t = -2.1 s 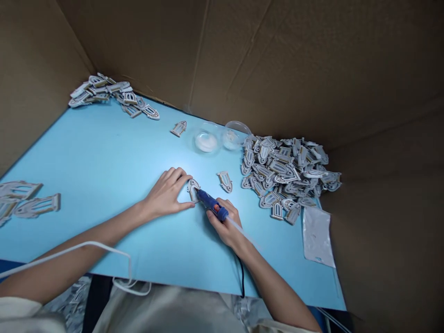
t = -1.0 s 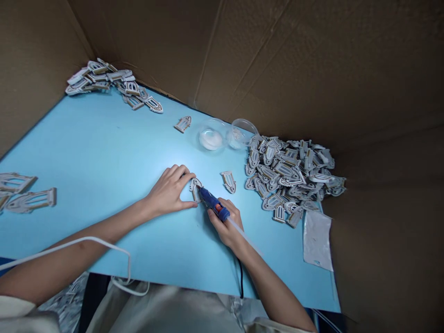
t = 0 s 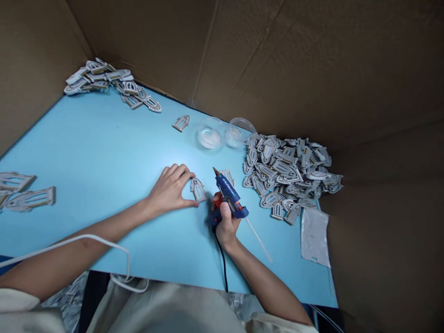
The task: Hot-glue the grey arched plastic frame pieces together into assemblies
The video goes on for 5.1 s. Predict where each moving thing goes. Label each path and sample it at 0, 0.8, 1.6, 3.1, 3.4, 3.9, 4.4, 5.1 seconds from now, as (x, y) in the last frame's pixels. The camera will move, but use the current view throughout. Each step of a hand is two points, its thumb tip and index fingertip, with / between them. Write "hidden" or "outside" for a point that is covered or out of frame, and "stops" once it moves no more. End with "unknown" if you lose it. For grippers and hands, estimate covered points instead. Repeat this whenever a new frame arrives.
blue hot glue gun: (228, 191) (223, 196) (211, 197) (226, 190) (278, 203) (321, 251) (316, 255) (316, 255)
grey arched frame piece: (198, 191) (194, 186) (194, 185) (198, 190) (198, 192) (196, 193) (198, 201) (200, 209)
left hand: (197, 204)/(194, 179) (194, 198)/(198, 172) (195, 200)/(195, 179) (195, 196)/(196, 182) (193, 198)/(195, 184) (192, 197)/(193, 185) (193, 204)/(199, 190) (195, 213)/(202, 195)
right hand: (222, 201)/(214, 202) (217, 202)/(217, 208) (206, 201)/(213, 211) (221, 195)/(215, 197) (268, 204)/(262, 207) (315, 256)/(323, 259) (227, 208)/(217, 204) (211, 204)/(216, 223)

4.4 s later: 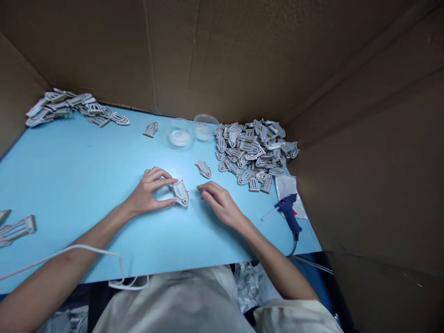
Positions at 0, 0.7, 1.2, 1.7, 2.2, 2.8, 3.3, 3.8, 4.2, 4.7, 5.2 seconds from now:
grey arched frame piece: (180, 192) (181, 197) (182, 197) (187, 208) (182, 194) (185, 198) (204, 165) hidden hidden hidden hidden
grey arched frame piece: (15, 230) (15, 230) (15, 230) (15, 230) (15, 230) (15, 230) (15, 230) (15, 230) (15, 230) (15, 230) (61, 209)
grey arched frame piece: outside outside outside outside outside outside outside outside outside outside (50, 195)
grey arched frame piece: outside outside outside outside outside outside outside outside outside outside (13, 220)
left hand: (176, 196)/(179, 182) (178, 202)/(181, 185) (178, 203)/(182, 185) (182, 213)/(188, 192) (179, 201)/(180, 181) (181, 201)/(184, 185) (173, 182)/(172, 185) (172, 180)/(172, 183) (173, 182)/(175, 183) (88, 184)/(88, 175) (54, 208)/(65, 189)
right hand: (204, 189)/(198, 191) (190, 190)/(200, 207) (253, 161)/(251, 182) (220, 174)/(219, 195) (188, 208)/(206, 218) (191, 193)/(188, 186) (212, 167)/(206, 164) (197, 175)/(197, 170) (226, 162)/(223, 162) (178, 162)/(173, 156) (74, 212)/(74, 211)

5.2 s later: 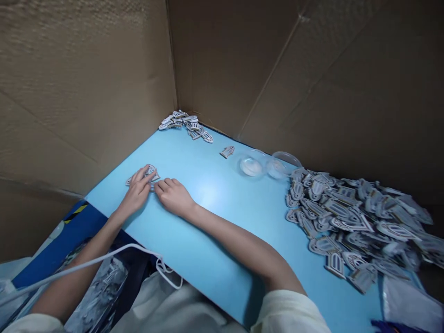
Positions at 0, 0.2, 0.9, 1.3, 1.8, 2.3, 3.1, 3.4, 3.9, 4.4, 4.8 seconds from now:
grey arched frame piece: (154, 186) (191, 195) (246, 208) (246, 208) (246, 208) (246, 208) (246, 208) (246, 208) (246, 208) (244, 209) (241, 210)
grey arched frame piece: (151, 173) (184, 178) (233, 202) stops
grey arched frame piece: (132, 180) (166, 180) (198, 179) stops
small translucent film: hidden hidden hidden hidden (257, 164) (261, 164) (268, 155) (239, 193) (241, 206) (246, 212) (245, 212)
left hand: (149, 183)/(158, 173) (182, 188)/(191, 180) (234, 205)/(240, 203) (233, 209)/(242, 213) (232, 199)/(240, 201) (231, 195)/(238, 196) (231, 195)/(238, 196) (235, 196)/(238, 193) (238, 203)/(238, 201) (232, 219)/(235, 228) (233, 219)/(235, 227)
right hand: (159, 192)/(157, 190) (198, 201)/(198, 200) (259, 191)/(256, 192) (249, 164)/(245, 166) (257, 160)/(258, 161) (259, 161)/(264, 164) (264, 154)/(264, 159) (244, 188)/(238, 194) (250, 205)/(242, 206) (246, 207)/(243, 202) (244, 208)/(241, 205)

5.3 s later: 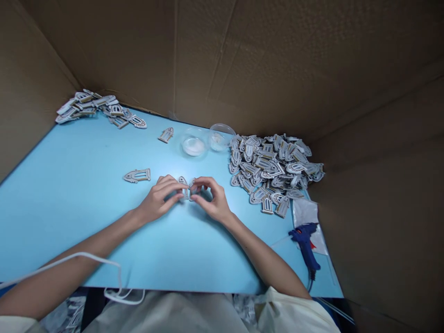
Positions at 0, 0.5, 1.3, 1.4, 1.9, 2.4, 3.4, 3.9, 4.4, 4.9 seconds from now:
blue hot glue gun: (305, 241) (305, 241) (305, 241) (305, 241) (305, 241) (305, 241) (356, 248) (215, 201) (211, 201) (211, 201)
left hand: (183, 194)/(187, 192) (185, 193)/(176, 191) (178, 200)/(186, 175) (179, 200)/(186, 174) (179, 200)/(187, 174) (178, 199)/(187, 174) (186, 201)/(188, 175) (194, 203)/(192, 182) stops
right hand: (190, 194)/(192, 184) (179, 200)/(176, 192) (184, 191)/(178, 188) (184, 193)/(178, 189) (183, 192)/(178, 189) (190, 194)/(185, 185) (331, 242)/(333, 246) (211, 203)/(220, 211) (209, 204)/(217, 212) (208, 204)/(216, 212)

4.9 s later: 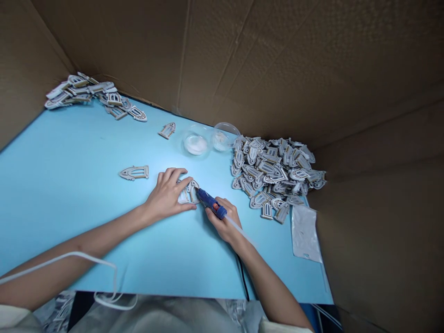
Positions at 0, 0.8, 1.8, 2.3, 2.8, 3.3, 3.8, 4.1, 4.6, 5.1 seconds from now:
blue hot glue gun: (211, 203) (210, 203) (234, 196) (228, 197) (211, 208) (206, 207) (206, 207) (206, 206) (205, 206) (205, 202)
left hand: (195, 205)/(194, 182) (195, 206)/(194, 182) (182, 200)/(195, 187) (184, 205)/(200, 182) (192, 214)/(189, 188) stops
right hand: (208, 206)/(216, 215) (207, 207)/(216, 216) (227, 198)/(221, 200) (220, 200)/(217, 204) (207, 211)/(216, 220) (204, 209)/(213, 218) (203, 210)/(212, 219) (202, 209)/(212, 219) (202, 209)/(212, 219) (202, 205)/(206, 214)

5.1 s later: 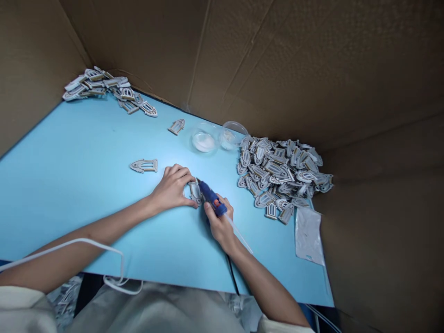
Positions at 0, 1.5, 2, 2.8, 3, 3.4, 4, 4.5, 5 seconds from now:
blue hot glue gun: (212, 198) (205, 208) (206, 207) (205, 207) (205, 207) (246, 197) (234, 199) (207, 207) (208, 206)
grey arched frame piece: (196, 191) (207, 185) stops
grey arched frame piece: (187, 191) (188, 193) (188, 194) (188, 193) (188, 193) (192, 197) (192, 201) (192, 196) (192, 196)
left hand: (198, 207)/(196, 184) (189, 209)/(189, 184) (188, 210)/(189, 184) (189, 210)/(189, 185) (189, 209)/(189, 184) (192, 208)/(192, 185) (188, 209)/(196, 190) (192, 206)/(192, 189) (193, 207)/(192, 188)
right hand: (208, 201)/(211, 210) (201, 211)/(209, 219) (201, 210)/(210, 220) (201, 210)/(209, 220) (200, 211)/(209, 221) (239, 198)/(230, 198) (226, 202)/(224, 208) (204, 211)/(213, 221) (204, 210)/(214, 220)

